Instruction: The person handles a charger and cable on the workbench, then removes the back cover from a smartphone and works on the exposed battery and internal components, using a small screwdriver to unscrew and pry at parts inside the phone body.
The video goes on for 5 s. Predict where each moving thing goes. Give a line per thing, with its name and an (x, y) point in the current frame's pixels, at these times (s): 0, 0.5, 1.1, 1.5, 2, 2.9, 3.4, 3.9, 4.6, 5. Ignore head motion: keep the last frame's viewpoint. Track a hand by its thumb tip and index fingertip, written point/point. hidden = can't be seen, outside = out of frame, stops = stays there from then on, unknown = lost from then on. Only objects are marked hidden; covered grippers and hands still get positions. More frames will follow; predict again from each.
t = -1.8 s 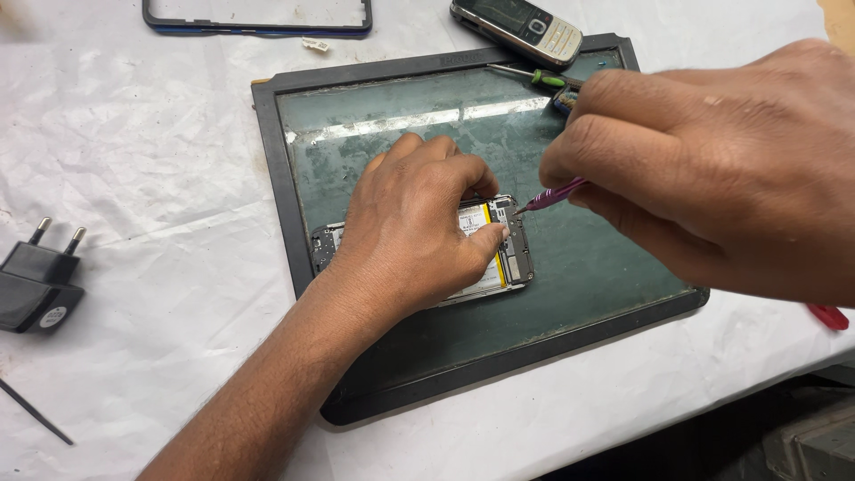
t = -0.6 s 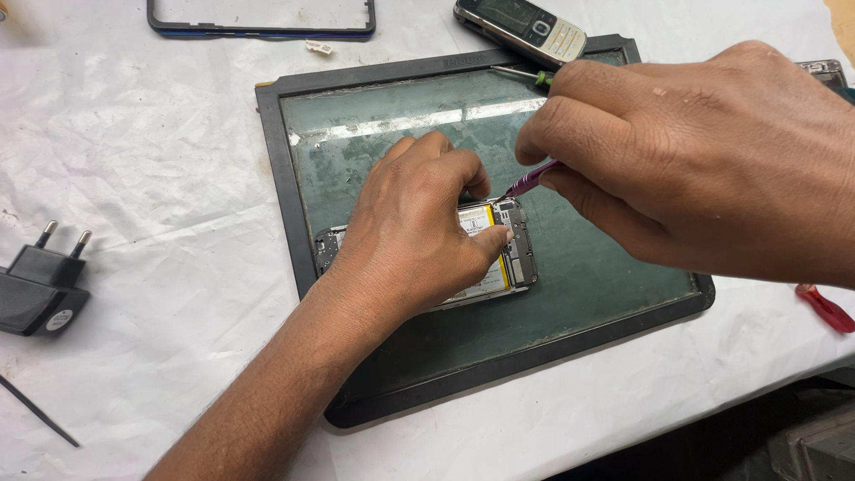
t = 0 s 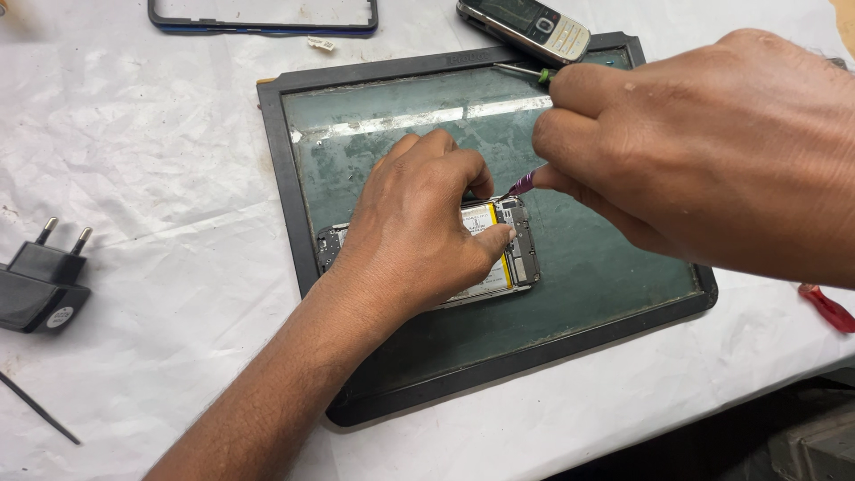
purple precision screwdriver: (526, 182) (520, 189) (518, 188) (515, 190) (510, 192) (525, 181) (535, 175) (524, 183) (524, 183) (517, 188)
opened smartphone with exposed battery: (473, 265) (474, 265) (474, 267) (475, 266) (475, 267) (458, 279) stops
left hand: (499, 235)/(474, 209) (499, 235)/(475, 209) (499, 236)/(475, 212) (497, 240)/(476, 214) (495, 236)/(479, 204) (522, 189)/(537, 177) (484, 227)/(474, 200) (485, 229)/(477, 199) (482, 230)/(475, 205) (484, 231)/(480, 199)
right hand: (562, 189)/(602, 156) (601, 185)/(572, 160) (547, 169)/(636, 178) (587, 173)/(610, 172) (541, 163)/(545, 150) (544, 177)/(569, 152) (551, 192)/(547, 157) (560, 184)/(550, 158) (568, 178)/(596, 153) (582, 172)/(557, 167)

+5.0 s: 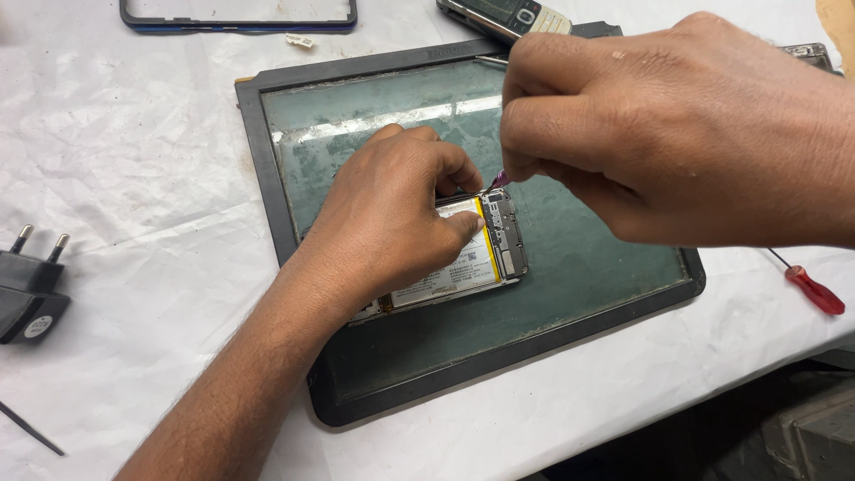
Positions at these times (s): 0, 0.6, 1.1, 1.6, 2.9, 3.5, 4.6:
purple precision screwdriver: (502, 179) (510, 171) (520, 158) (511, 171) (519, 159) (501, 178) (512, 167)
right hand: (566, 160)/(541, 156) (546, 165)/(550, 142) (547, 178)/(534, 135) (544, 165)/(545, 145) (539, 175)/(528, 140) (560, 163)/(535, 155) (544, 157)/(524, 118)

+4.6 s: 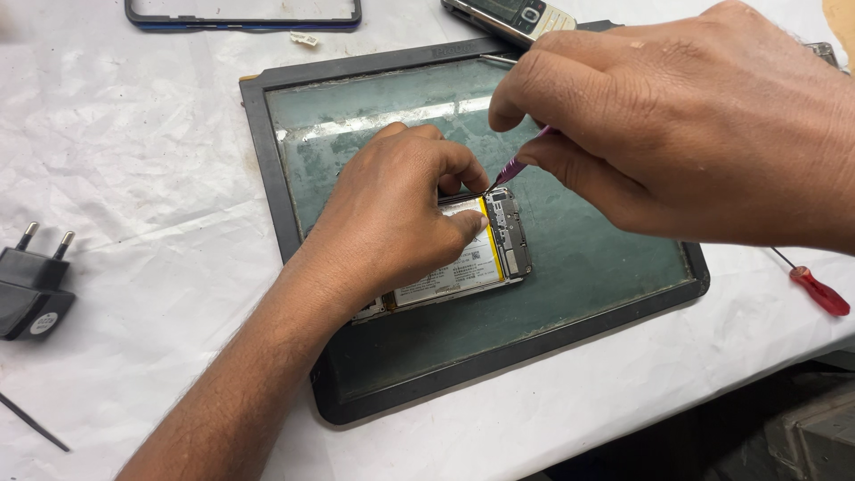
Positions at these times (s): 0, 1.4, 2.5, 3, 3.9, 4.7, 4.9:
purple precision screwdriver: (517, 166) (608, 128) (581, 169) (583, 166) (590, 164) (581, 192) (583, 195)
opened smartphone with exposed battery: (449, 273) (470, 259) (474, 260) (490, 248) (490, 248) (463, 274) (464, 274)
left hand: (480, 225)/(474, 197) (494, 223)/(468, 199) (495, 230)/(478, 207) (506, 238)/(500, 207) (523, 226)/(516, 207) (478, 222)/(479, 196) (479, 227)/(482, 205)
right hand: (549, 155)/(530, 116) (636, 111)/(629, 91) (603, 155)/(604, 138) (605, 164)/(573, 123) (584, 179)/(586, 149) (576, 209)/(574, 179) (565, 212)/(572, 174)

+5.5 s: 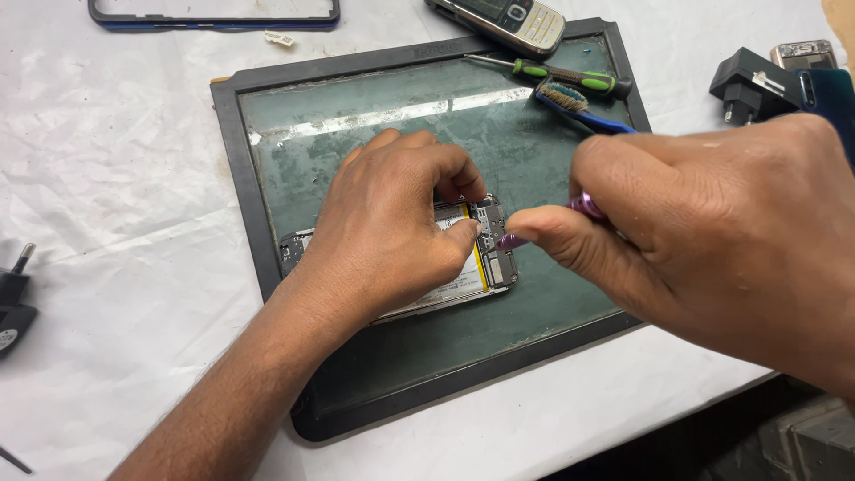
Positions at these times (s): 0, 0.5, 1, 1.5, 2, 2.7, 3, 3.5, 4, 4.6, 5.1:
purple precision screwdriver: (568, 211) (524, 234) (523, 233) (506, 245) (523, 232) (515, 243) (516, 241) (510, 246) (506, 248) (518, 236) (504, 248)
right hand: (532, 249)/(620, 219) (554, 261)/(566, 217) (538, 278)/(554, 218) (628, 271)/(538, 215) (554, 268)/(573, 212) (559, 275)/(529, 210) (564, 265)/(585, 227) (553, 276)/(528, 215) (583, 263)/(526, 224) (560, 264)/(576, 217) (581, 267)/(516, 230)

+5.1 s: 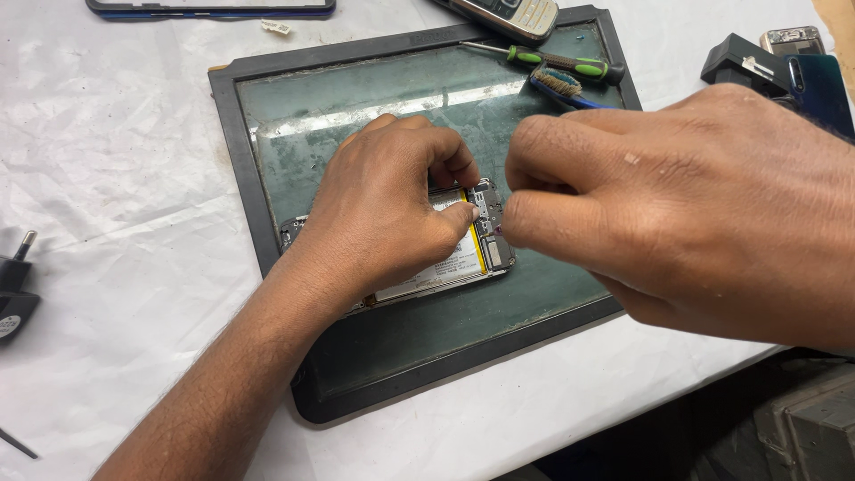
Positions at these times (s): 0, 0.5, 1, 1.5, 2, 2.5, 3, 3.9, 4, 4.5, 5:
purple precision screwdriver: (500, 228) (499, 228) (510, 223) (526, 198) (532, 131) (541, 86) (521, 89) (524, 88) (522, 90) (510, 99) (487, 126)
opened smartphone with exposed battery: (438, 267) (438, 268) (438, 269) (401, 250) stops
right hand: (576, 245)/(511, 210) (585, 241)/(508, 209) (561, 235)/(538, 197) (610, 206)/(555, 194) (571, 141)/(567, 130) (555, 83)/(565, 75) (536, 87)/(547, 90) (539, 85)/(550, 93) (536, 89)/(548, 95) (523, 112)/(539, 109) (512, 139)/(523, 137)

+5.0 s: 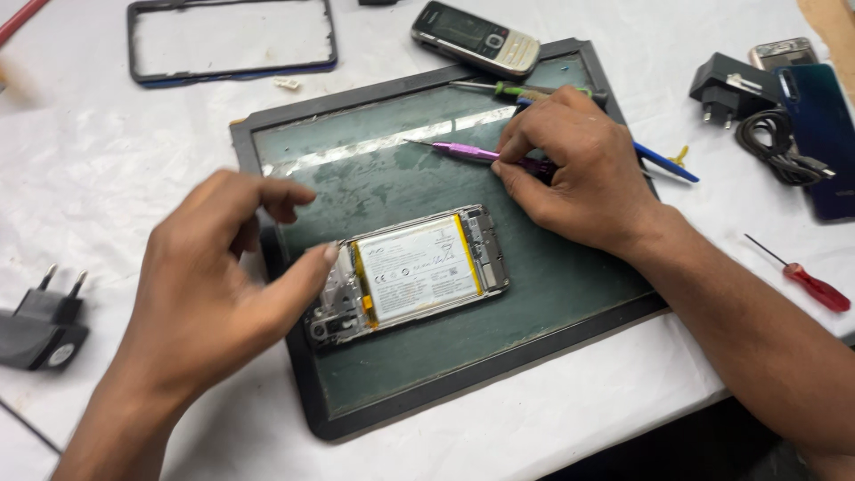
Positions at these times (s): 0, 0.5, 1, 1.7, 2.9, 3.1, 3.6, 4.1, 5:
opened smartphone with exposed battery: (401, 275) (401, 275) (401, 275) (393, 270) (416, 266) stops
blue toothbrush: (647, 154) (647, 154) (569, 124) (547, 118) stops
orange and black screwdriver: hidden (606, 151) (586, 138) (562, 122) (490, 219) (482, 212) (473, 209) (473, 214) (476, 221)
left hand: (319, 253)/(303, 201) (315, 283)/(299, 231) (326, 301)/(316, 232) (333, 354)/(326, 221) (372, 356)/(358, 223) (371, 356)/(358, 224) (378, 354)/(356, 224) stops
right hand: (506, 166)/(515, 164) (599, 82)/(609, 89) (590, 140)/(597, 118) (586, 148)/(593, 122) (489, 242)/(478, 230) (487, 222)/(477, 219) (474, 222)/(467, 229) (471, 228)/(463, 231) (475, 237)/(466, 236)

